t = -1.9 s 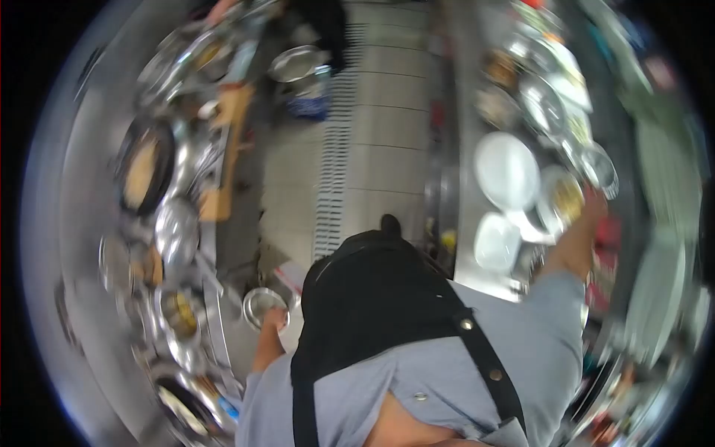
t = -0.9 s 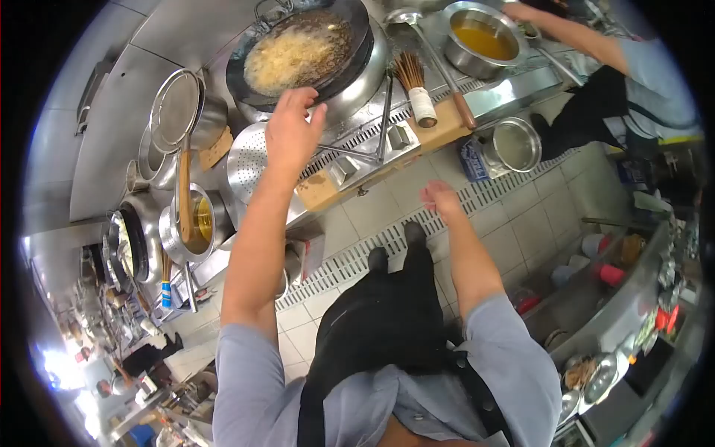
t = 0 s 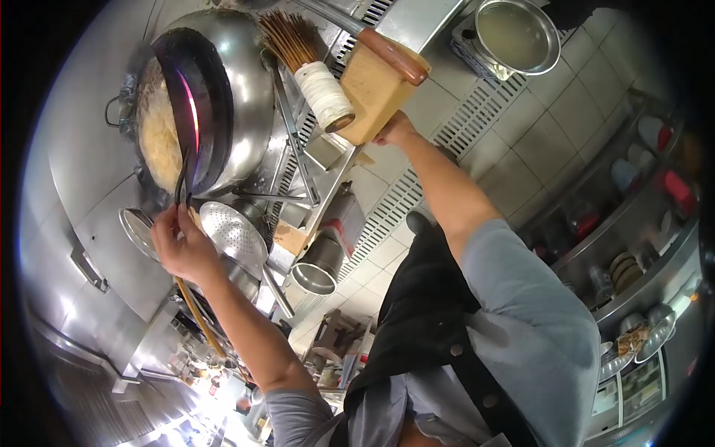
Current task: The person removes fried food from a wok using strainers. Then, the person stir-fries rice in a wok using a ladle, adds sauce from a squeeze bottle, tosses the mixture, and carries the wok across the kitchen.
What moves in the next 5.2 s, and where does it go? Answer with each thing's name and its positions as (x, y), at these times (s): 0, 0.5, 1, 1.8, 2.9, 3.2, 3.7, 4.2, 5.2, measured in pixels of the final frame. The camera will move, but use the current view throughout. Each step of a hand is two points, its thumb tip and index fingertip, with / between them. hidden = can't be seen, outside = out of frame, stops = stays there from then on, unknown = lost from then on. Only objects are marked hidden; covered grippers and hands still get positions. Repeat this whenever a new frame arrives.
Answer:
small mesh skimmer with wire handle: (137, 229) (137, 229) (137, 229) (137, 229) (147, 50) (169, 82) (177, 85) (156, 67) (121, 42)
left hand: (177, 207)/(172, 207) (176, 209)/(171, 211) (184, 210)/(177, 209) (195, 327)/(202, 317) (356, 294)/(359, 293) (381, 305)/(384, 305) (353, 300)/(356, 296) (356, 311)/(360, 309) (236, 344)/(244, 331)
right hand: (367, 121)/(366, 125) (369, 125)/(370, 125) (371, 128)/(381, 123) (172, 341)/(170, 331) (131, 132)/(128, 90) (149, 172)/(154, 152) (152, 164)/(156, 138) (146, 170)/(137, 135) (120, 128)/(96, 121)

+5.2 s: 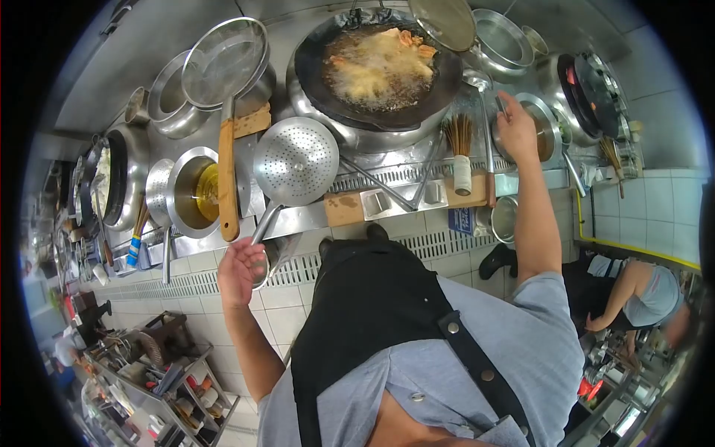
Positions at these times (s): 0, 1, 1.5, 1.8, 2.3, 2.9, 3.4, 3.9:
large mesh strainer with wooden handle: (226, 64) (228, 75) (246, 59) (251, 60) (299, 56) (238, 128) (276, 142) (267, 144)
small mesh skimmer with wire handle: (442, 19) (395, 69) (388, 79) (396, 73) (357, 16) (351, 44) (333, 62) (423, 23)
bunch of golden fried cubes: hidden hidden hidden (366, 90) (331, 52) (261, 143) (297, 156) (275, 162)
left hand: (225, 243)/(246, 240) (263, 278)/(256, 256) (278, 272)/(273, 258) (285, 272)/(277, 256) (301, 262)/(301, 234) (272, 326)/(269, 308) (291, 325)/(290, 307) (291, 329)/(289, 307)
right hand: (498, 115)/(498, 93) (476, 151)/(469, 133) (466, 157)/(458, 140) (474, 157)/(468, 141) (443, 138)/(443, 110) (425, 128)/(421, 106) (443, 160)/(435, 136) (486, 103)/(485, 84)

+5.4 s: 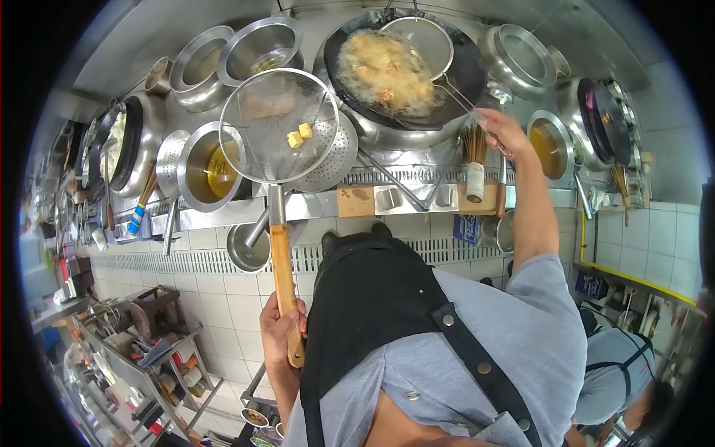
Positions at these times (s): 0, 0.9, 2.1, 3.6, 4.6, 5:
large mesh strainer with wooden handle: (279, 126) (278, 120) (277, 128) (289, 96) (317, 75) (314, 79)
small mesh skimmer with wire handle: (417, 49) (370, 35) (454, 49) (449, 62) (446, 57) (455, 64)
bunch of golden fried cubes: (299, 135) (300, 129) (287, 140) (298, 108) (325, 90) (322, 94)
left hand: (293, 313)/(291, 287) (287, 307)/(288, 282) (286, 308)/(286, 283) (288, 300)/(288, 271) (301, 288)/(300, 257) (303, 287)/(301, 258)
right hand: (479, 121)/(474, 112) (452, 163)/(451, 136) (501, 158)/(502, 136) (492, 160)/(491, 143) (475, 148)/(473, 132) (489, 159)/(483, 144)

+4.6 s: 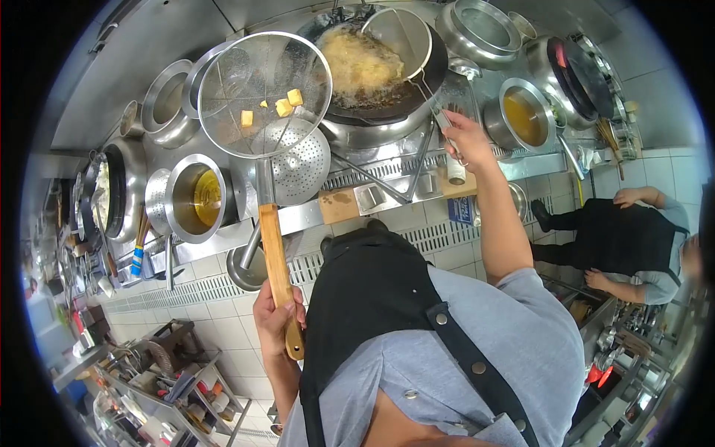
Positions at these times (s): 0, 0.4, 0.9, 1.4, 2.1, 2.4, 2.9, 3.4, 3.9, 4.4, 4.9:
large mesh strainer with wooden handle: (265, 95) (264, 100) (267, 94) (251, 106) (256, 98) (246, 102) (243, 105) (247, 100) (241, 103) (244, 103) (262, 87)
small mesh skimmer with wire handle: (395, 45) (406, 50) (422, 27) (395, 50) (383, 50) (404, 30) (395, 22) (401, 13) (376, 42) (383, 56) (413, 41)
bunch of golden fried cubes: (276, 107) (275, 112) (278, 107) (262, 118) (267, 110) (257, 114) (253, 117) (258, 112) (252, 115) (254, 115) (271, 100)
left hand: (289, 302)/(285, 273) (292, 302)/(287, 274) (290, 299)/(286, 269) (284, 304)/(281, 280) (282, 298)/(279, 272) (281, 301)/(277, 276) (280, 301)/(276, 275) (281, 292)/(277, 268) (278, 294)/(276, 273) (281, 294)/(277, 273) (286, 287)/(284, 268)
right hand: (443, 130)/(439, 114) (459, 139)/(452, 124) (481, 142)/(482, 118) (450, 148)/(446, 128) (442, 135)/(434, 119) (474, 124)/(471, 103) (480, 110)/(475, 91) (483, 87)/(478, 66) (432, 124)/(427, 108) (451, 141)/(442, 127) (470, 149)/(465, 131)

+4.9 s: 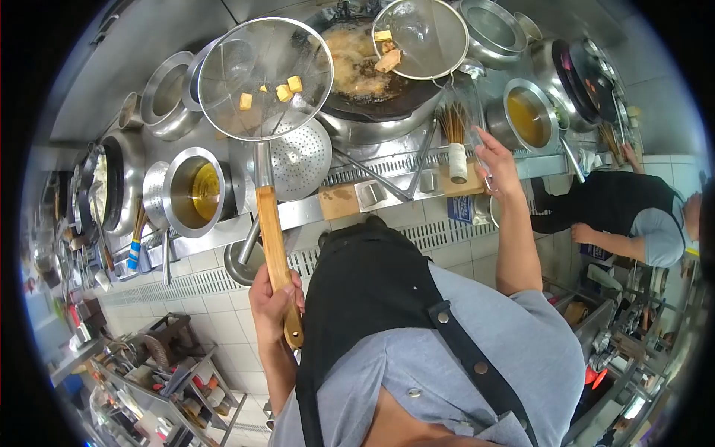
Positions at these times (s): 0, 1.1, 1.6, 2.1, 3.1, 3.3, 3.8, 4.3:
large mesh strainer with wooden handle: (266, 79) (294, 56) (277, 54) (256, 52) (205, 95) (217, 88) (259, 69) (263, 50)
small mesh skimmer with wire handle: (420, 38) (382, 30) (358, 44) (387, 33) (371, 44) (388, 37) (400, 45) (420, 44)
bunch of golden fried cubes: (275, 93) (309, 77) (283, 73) (277, 70) (229, 105) (240, 99) (278, 86) (283, 68)
left hand: (287, 285)/(284, 265) (301, 253)/(299, 229) (292, 246)/(289, 228) (280, 238)/(278, 219) (266, 285)/(260, 258) (270, 282)/(265, 257) (285, 259)/(283, 241) (285, 247)/(282, 225)
right hand: (475, 149)/(470, 130) (498, 164)/(494, 135) (515, 136)/(494, 108) (541, 146)/(529, 116) (449, 127)/(440, 114) (460, 137)/(455, 120) (471, 144)/(463, 129) (495, 152)/(491, 133)

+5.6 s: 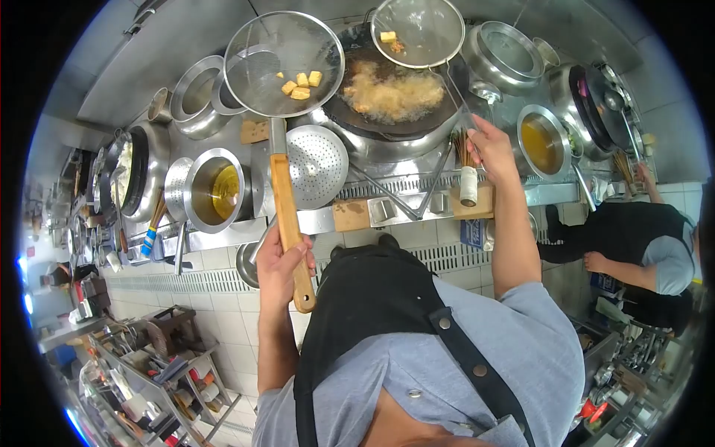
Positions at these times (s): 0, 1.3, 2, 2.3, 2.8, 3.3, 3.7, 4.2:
large mesh strainer with wooden handle: (284, 65) (224, 72) (198, 90) (207, 84) (394, 381) outside outside (525, 407)
small mesh skimmer with wire handle: (418, 30) (431, 72) (400, 84) stops
bunch of golden fried cubes: (301, 85) (234, 78) (176, 112) (191, 111) outside outside outside hidden
left hand: (299, 244)/(296, 224) (225, 192)/(241, 173) (218, 207)/(238, 213) (218, 249)/(231, 248) (279, 288)/(281, 273) (347, 374)/(354, 364) (340, 373)/(347, 363) (285, 340)/(289, 326)
right hand: (466, 131)/(465, 117) (480, 147)/(474, 141) (217, 163)/(223, 162) (209, 166)/(210, 167) (342, 415)/(346, 384) outside outside (383, 428)/(402, 414)

